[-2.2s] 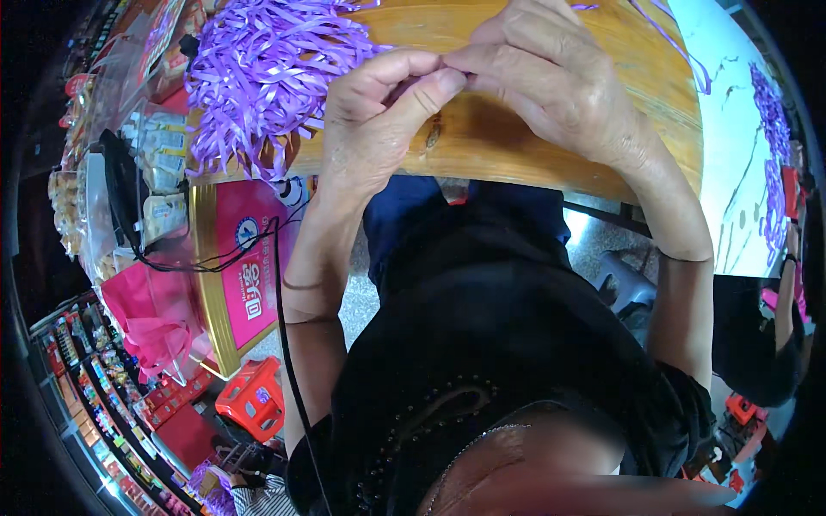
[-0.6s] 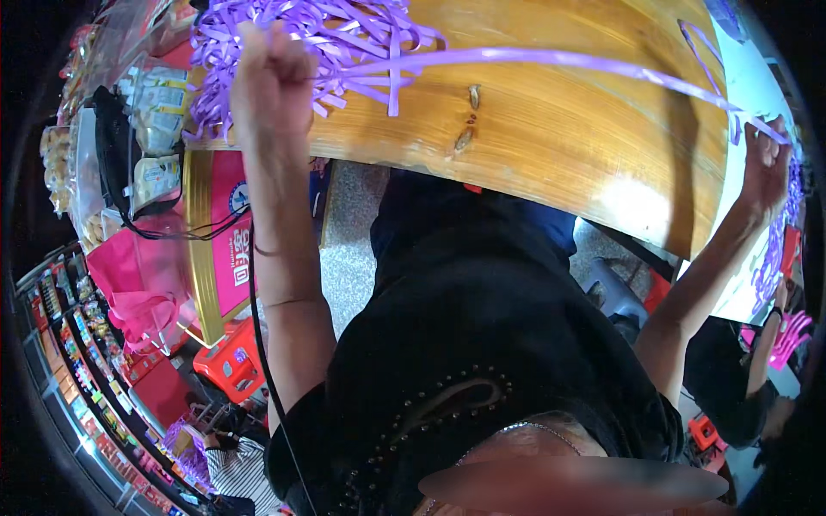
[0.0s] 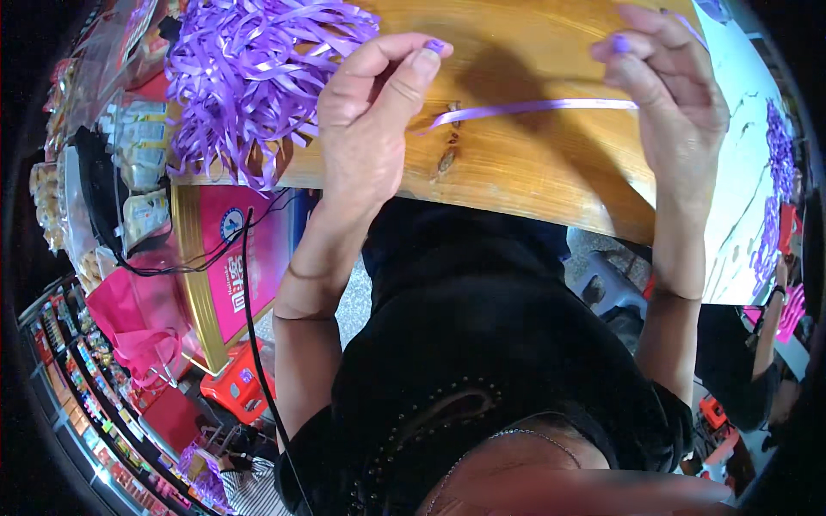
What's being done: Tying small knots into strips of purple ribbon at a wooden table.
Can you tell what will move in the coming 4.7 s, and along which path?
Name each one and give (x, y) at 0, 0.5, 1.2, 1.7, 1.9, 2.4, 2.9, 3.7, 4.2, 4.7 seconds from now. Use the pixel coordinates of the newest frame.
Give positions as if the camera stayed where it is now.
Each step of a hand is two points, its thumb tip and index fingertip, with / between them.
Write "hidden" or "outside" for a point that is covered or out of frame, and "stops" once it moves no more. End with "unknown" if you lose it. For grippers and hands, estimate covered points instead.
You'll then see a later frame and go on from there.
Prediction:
purple ribbon strip: (555, 104) (518, 98) (543, 83) (548, 87) (548, 88) (551, 102) (549, 102) (534, 92) (547, 109) (549, 118)
left hand: (428, 57)/(436, 43) (489, 73)/(491, 59) (532, 83)/(528, 68) (538, 92)/(532, 79) (538, 94)/(533, 78) (536, 105)/(531, 88) (536, 103)/(537, 88) (523, 92)/(517, 79) (536, 110)/(528, 92) (541, 124)/(528, 101)
right hand: (630, 53)/(631, 20) (568, 87)/(557, 46) (559, 93)/(561, 67) (559, 100)/(562, 74) (561, 102)/(561, 74) (553, 107)/(551, 79) (548, 118)/(547, 85) (536, 109)/(534, 52) (549, 113)/(548, 83) (551, 122)/(551, 96)

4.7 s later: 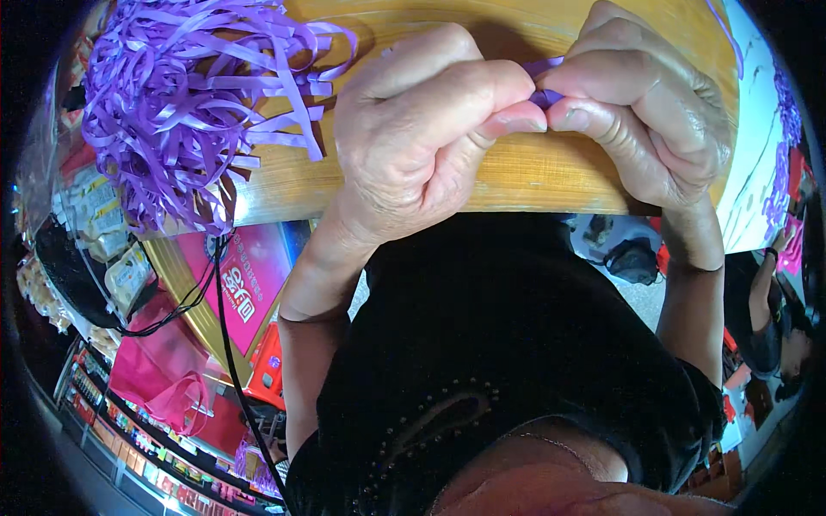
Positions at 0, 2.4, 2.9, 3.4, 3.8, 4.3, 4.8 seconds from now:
left hand: (537, 120)/(513, 84) (489, 61)/(492, 48) (526, 65)/(522, 55) (555, 102)/(534, 88) (560, 133)/(547, 115) (565, 142)/(553, 124) (562, 145)/(551, 134)

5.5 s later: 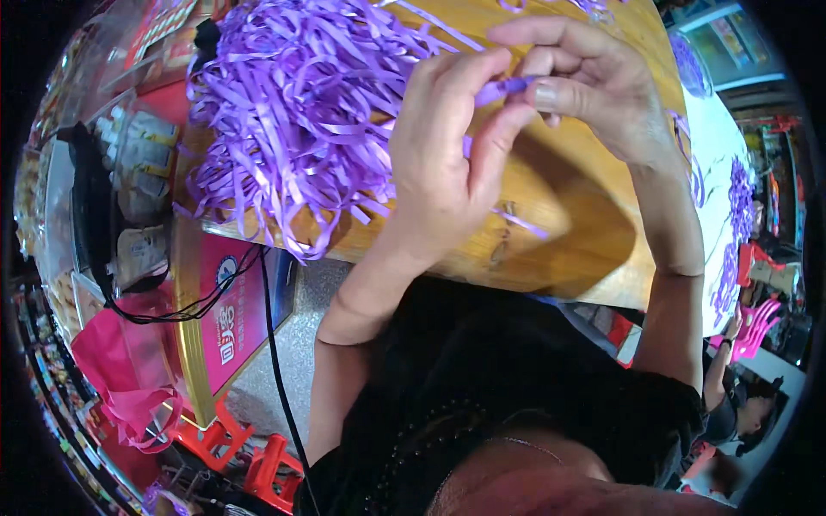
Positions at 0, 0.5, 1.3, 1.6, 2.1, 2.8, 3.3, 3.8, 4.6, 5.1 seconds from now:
purple ribbon strip: (493, 93) (544, 103) (574, 137) (581, 133) (585, 142) (583, 145) (594, 136) (579, 146) (537, 111) (574, 147)
left hand: (516, 106)/(497, 53) (513, 106)/(512, 97) (583, 145)/(580, 124) (570, 133)/(569, 127) (571, 137)/(565, 127) (575, 144)/(573, 132) (582, 150)/(582, 134) (585, 160)/(582, 149) (582, 154)/(580, 148) (562, 155)/(559, 142)
right hand: (536, 93)/(500, 37) (590, 121)/(575, 101) (605, 158)/(614, 132) (623, 136)/(620, 123) (601, 166)/(613, 129) (608, 168)/(593, 157) (603, 159)/(605, 135) (595, 163)/(607, 150) (603, 175)/(604, 146) (603, 163)/(608, 149)

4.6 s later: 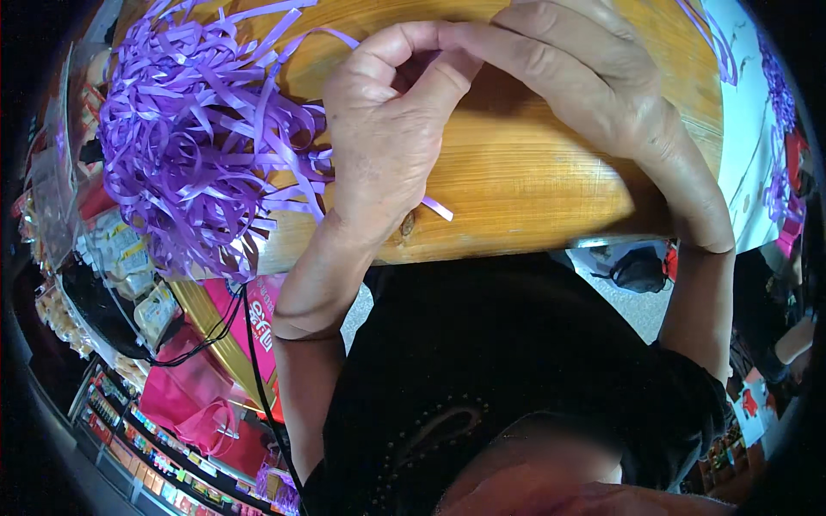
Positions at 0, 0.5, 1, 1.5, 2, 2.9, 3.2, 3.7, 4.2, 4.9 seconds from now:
purple ribbon strip: (333, 34) (457, 40) (433, 15) (436, 18) (427, 17) (425, 17) (435, 21) (452, 20) (447, 22) (440, 23)
left hand: (475, 47)/(474, 36) (458, 56)/(450, 37) (444, 24)/(436, 24) (432, 40)/(428, 13) (408, 32)/(419, 17) (418, 35)/(424, 23) (424, 38)/(426, 24) (437, 44)/(435, 17) (440, 45)/(432, 18) (424, 40)/(418, 19)
right hand: (519, 74)/(494, 22) (513, 51)/(506, 23) (508, 60)/(508, 29) (470, 3)/(457, 14) (476, 31)/outside (474, 29)/(477, 8) (482, 20)/(487, 10) (488, 25)/(494, 10) (490, 15)/(489, 6) (474, 51)/outside

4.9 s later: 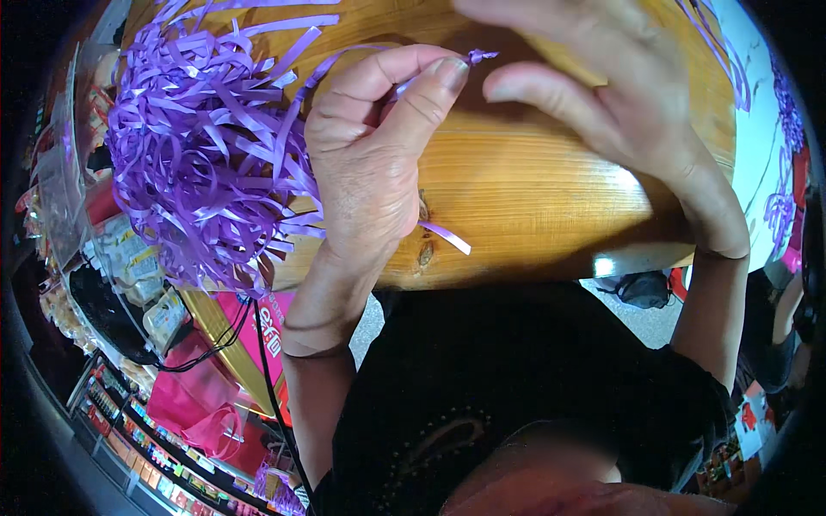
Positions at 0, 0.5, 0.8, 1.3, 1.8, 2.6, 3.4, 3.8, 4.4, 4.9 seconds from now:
purple ribbon strip: (471, 58) (470, 67) (442, 52) (505, 47) (505, 74) (608, 67) (602, 70) (552, 63) (590, 39) (557, 44)
left hand: (455, 75)/(448, 52) (446, 83)/(442, 62) (425, 68)/(410, 49) (419, 119)/(462, 39) (134, 142)/(142, 103) (581, 83)/(580, 63) (575, 81)/(563, 62) (532, 67)/(518, 56) (558, 49)/(548, 28) (564, 63)/(550, 49)
right hand: (509, 96)/(482, 4) (539, 88)/(529, 53) (507, 75)/(470, 14) (454, 217)/(367, 187) (667, 76)/(636, 47) (653, 91)/(627, 46) (673, 117)/(705, 106) (618, 83)/(594, 50) (650, 99)/(672, 90) (598, 76)/(596, 35)

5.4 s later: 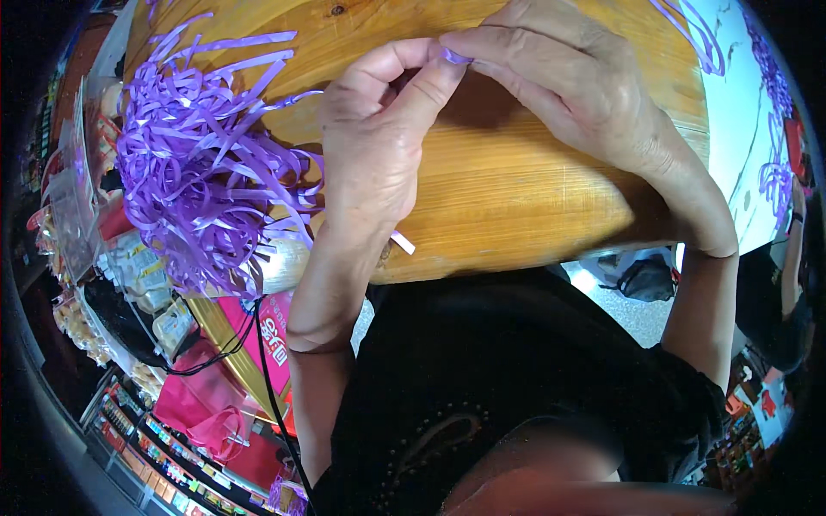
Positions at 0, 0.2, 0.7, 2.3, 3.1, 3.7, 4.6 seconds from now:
purple ribbon strip: (454, 55) (452, 45) (302, 93) (403, 35) (406, 37) (397, 32) (425, 37)
left hand: (455, 56)/(455, 45) (448, 53)/(453, 39) (434, 48)/(429, 45) (387, 50)/(391, 36) (391, 44)/(399, 30) (384, 52)/(391, 34) (414, 57)/(418, 40)
right hand: (507, 61)/(477, 36) (502, 65)/(457, 19) (464, 18)/(430, 2) (432, 22)/(428, 29) (434, 25)/(432, 33) (441, 28)/(432, 7) (437, 25)/(441, 26)

